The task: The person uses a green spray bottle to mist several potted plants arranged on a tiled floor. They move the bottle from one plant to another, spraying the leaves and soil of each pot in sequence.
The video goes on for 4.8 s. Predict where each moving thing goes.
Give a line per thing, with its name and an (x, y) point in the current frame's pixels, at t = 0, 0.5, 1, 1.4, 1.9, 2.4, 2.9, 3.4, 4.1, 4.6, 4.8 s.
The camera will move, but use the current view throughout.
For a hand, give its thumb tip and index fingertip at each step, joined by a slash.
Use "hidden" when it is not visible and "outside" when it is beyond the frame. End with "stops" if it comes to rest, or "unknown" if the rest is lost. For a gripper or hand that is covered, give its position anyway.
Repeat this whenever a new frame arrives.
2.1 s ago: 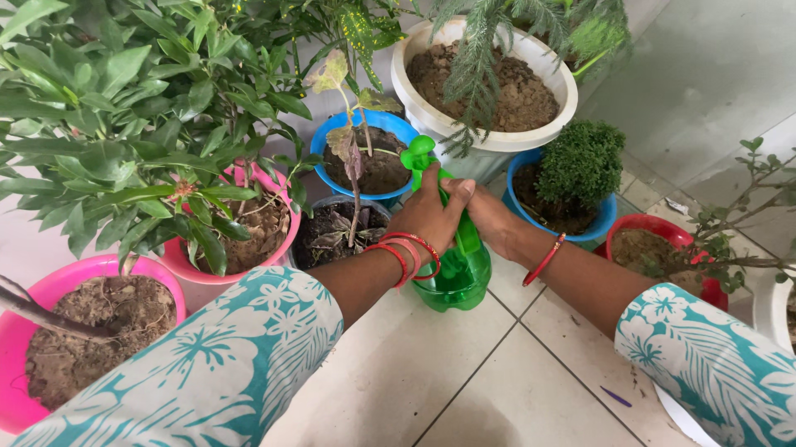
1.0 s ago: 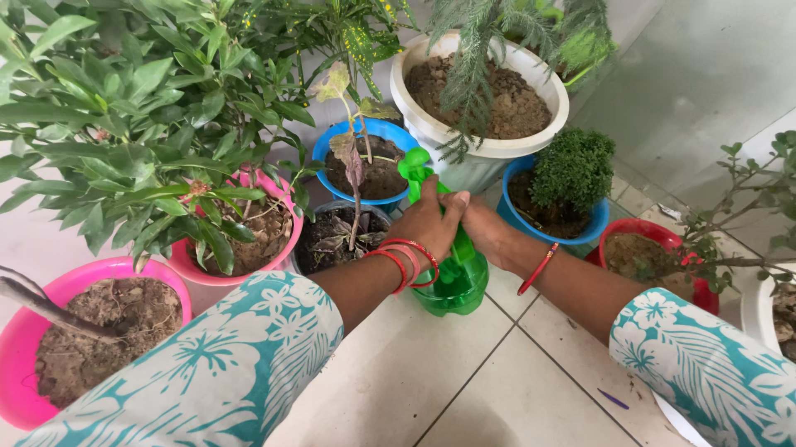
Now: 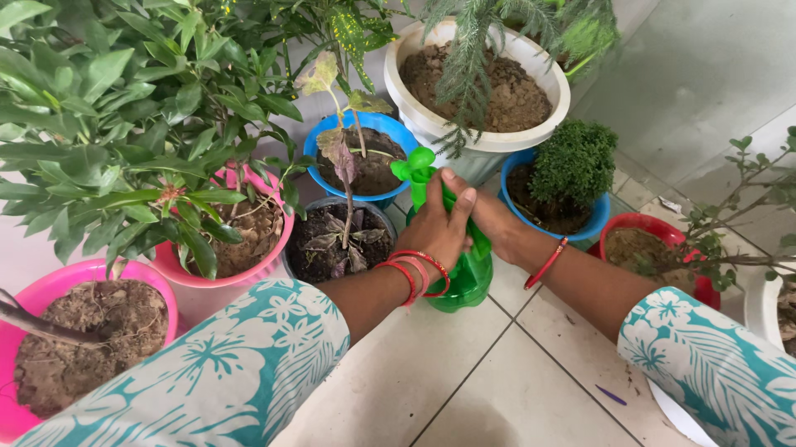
left hand: (469, 194)/(442, 179) (470, 188)/(445, 172) (465, 189)/(434, 174) (462, 183)/(429, 172) (469, 185)/(438, 174) (471, 184)/(440, 171) (491, 211)/(435, 164) (489, 251)/(451, 174) (467, 183)/(440, 160) (514, 247)/(447, 163) (509, 248)/(446, 166)
right hand: (449, 170)/(432, 205) (449, 170)/(438, 214) (439, 180)/(432, 217) (437, 181)/(430, 218) (441, 183)/(438, 216) (443, 179)/(437, 214) (452, 166)/(430, 191) (465, 150)/(435, 187) (452, 161)/(435, 177) (463, 158)/(437, 182) (462, 166)/(441, 186)

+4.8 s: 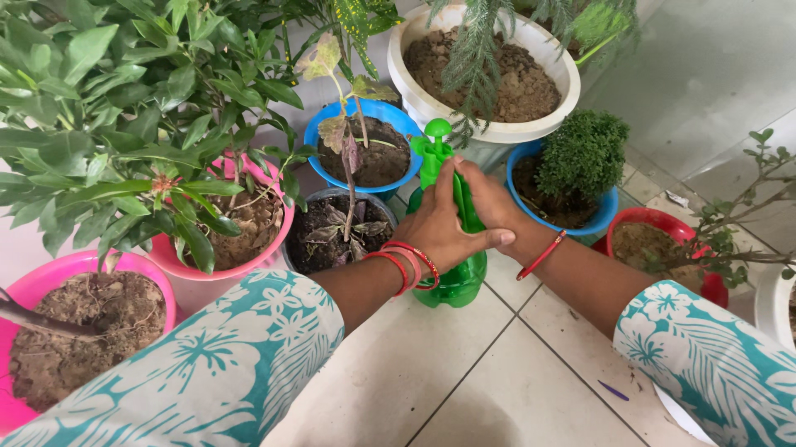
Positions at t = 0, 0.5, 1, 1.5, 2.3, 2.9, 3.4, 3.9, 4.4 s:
green spray bottle: (446, 225) (444, 231) (439, 235) (441, 235) (440, 234) (488, 195) (546, 146) (525, 130) (561, 122)
left hand: (509, 243)/(444, 157) (485, 193)/(446, 154) (460, 172)/(431, 156) (459, 169)/(436, 157) (465, 179)/(428, 157) (516, 112)/(480, 106) (557, 49)/(558, 70) (555, 36)/(553, 49) (565, 0)/(547, 23)
right hand: (460, 158)/(439, 179) (466, 156)/(434, 181) (446, 171)/(426, 205) (459, 164)/(436, 195) (440, 158)/(421, 179) (521, 96)/(483, 114) (616, 8)/(559, 46) (613, 14)/(566, 35) outside/(554, 18)

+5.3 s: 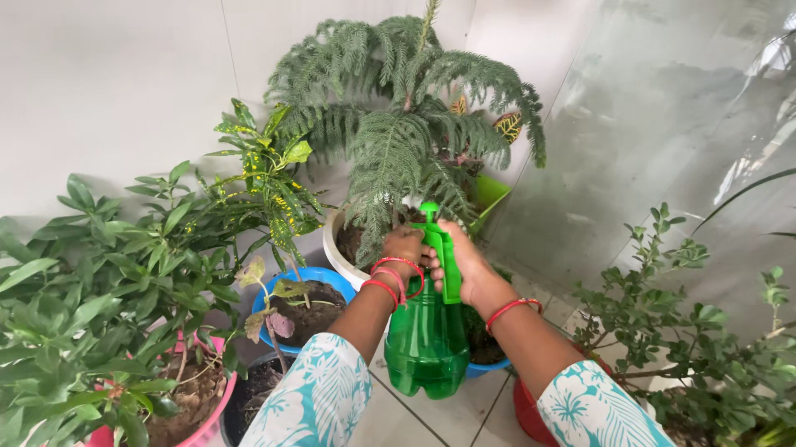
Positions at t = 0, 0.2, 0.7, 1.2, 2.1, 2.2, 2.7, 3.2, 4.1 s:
green spray bottle: (428, 313) (429, 311) (409, 300) (402, 308) (398, 315) (405, 313) (416, 310) stops
left hand: (420, 231)/(425, 231) (415, 230)/(414, 228) (419, 211)/(400, 219) (419, 221)/(404, 218) (415, 236)/(405, 241) (422, 235)/(415, 239) (434, 239)/(418, 232) (431, 245)/(417, 238) (429, 249)/(415, 243)
right hand: (440, 224)/(436, 253) (440, 220)/(436, 250) (424, 205)/(410, 229) (425, 213)/(406, 224) (425, 232)/(400, 249) (421, 232)/(402, 239) (437, 230)/(423, 242) (439, 231)/(420, 242) (437, 233)/(418, 250)

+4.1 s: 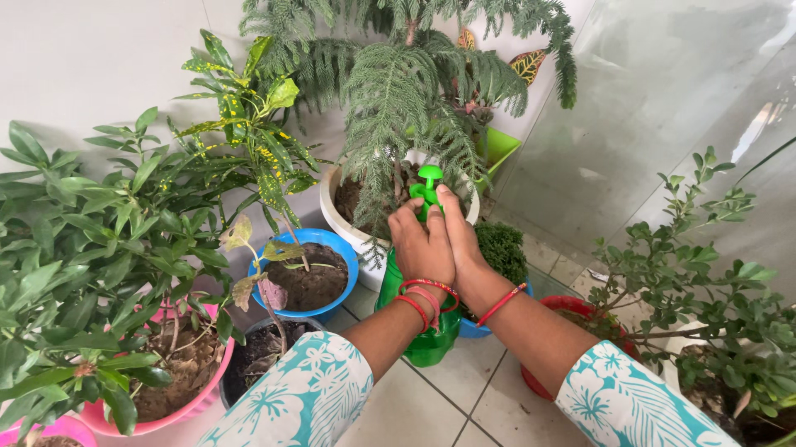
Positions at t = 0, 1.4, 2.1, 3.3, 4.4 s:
green spray bottle: (420, 276) (413, 272) (406, 267) (404, 274) (423, 281)
left hand: (435, 209)/(419, 203) (419, 194)/(394, 188) (431, 187)/(419, 172) (409, 194)/(403, 189) (436, 206)/(433, 202)
right hand: (444, 192)/(422, 210) (434, 181)/(407, 194) (437, 174)/(412, 188) (424, 186)/(396, 200) (446, 202)/(426, 209)

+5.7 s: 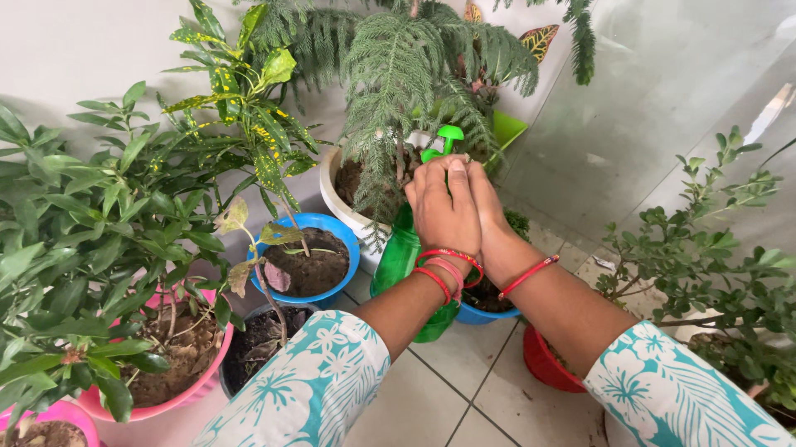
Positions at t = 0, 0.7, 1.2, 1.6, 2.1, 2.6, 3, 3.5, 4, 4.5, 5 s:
green spray bottle: (424, 246) (426, 262) (427, 263) (426, 263) (423, 264) (423, 263) (422, 262) (416, 262) (398, 261) (406, 258) (408, 259)
left hand: (457, 166)/(460, 162) (450, 187)/(445, 177) (439, 184)/(436, 180) (434, 186)/(432, 177) (429, 186)/(429, 181) (421, 188)/(408, 180) (413, 187)/(403, 181) (418, 188)/(413, 195) (430, 189)/(412, 173) (461, 199)/(439, 167) (450, 188)/(449, 165)
right hand: (469, 164)/(451, 175) (456, 173)/(439, 183) (448, 182)/(425, 189) (447, 181)/(421, 190) (445, 184)/(420, 199) (440, 186)/(416, 201) (431, 189)/(410, 206) (431, 186)/(411, 194) (420, 192)/(399, 194) (447, 196)/(423, 193) (440, 187)/(417, 190)

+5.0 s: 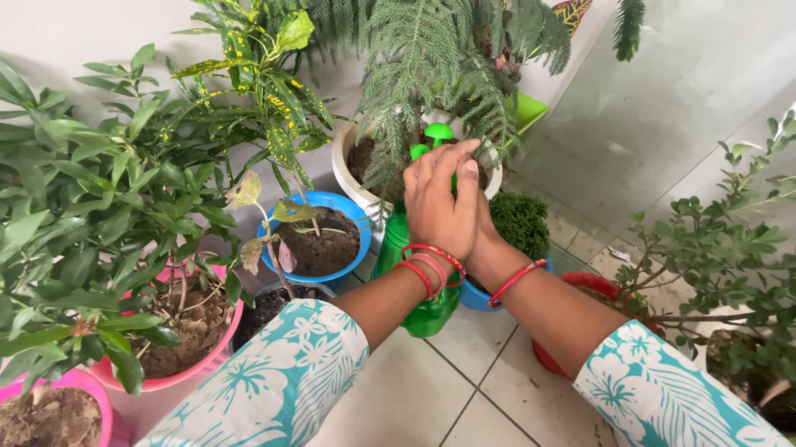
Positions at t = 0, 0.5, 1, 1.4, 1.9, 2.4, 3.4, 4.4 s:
green spray bottle: (422, 241) (432, 273) (439, 265) (434, 250) (438, 231) (435, 240) stops
left hand: (472, 168)/(471, 144) (432, 175)/(422, 170) (456, 181)/(451, 174) (472, 172)/(469, 164) (519, 180)/(495, 139) (495, 171)/(492, 155) (489, 186)/(450, 168) (485, 189)/(458, 167)
right hand: (458, 168)/(434, 170) (428, 209)/(411, 211) (447, 203)/(430, 205) (459, 188)/(440, 186) (492, 169)/(461, 162) (470, 171)/(453, 178) (467, 183)/(448, 195) (465, 185)/(447, 188)

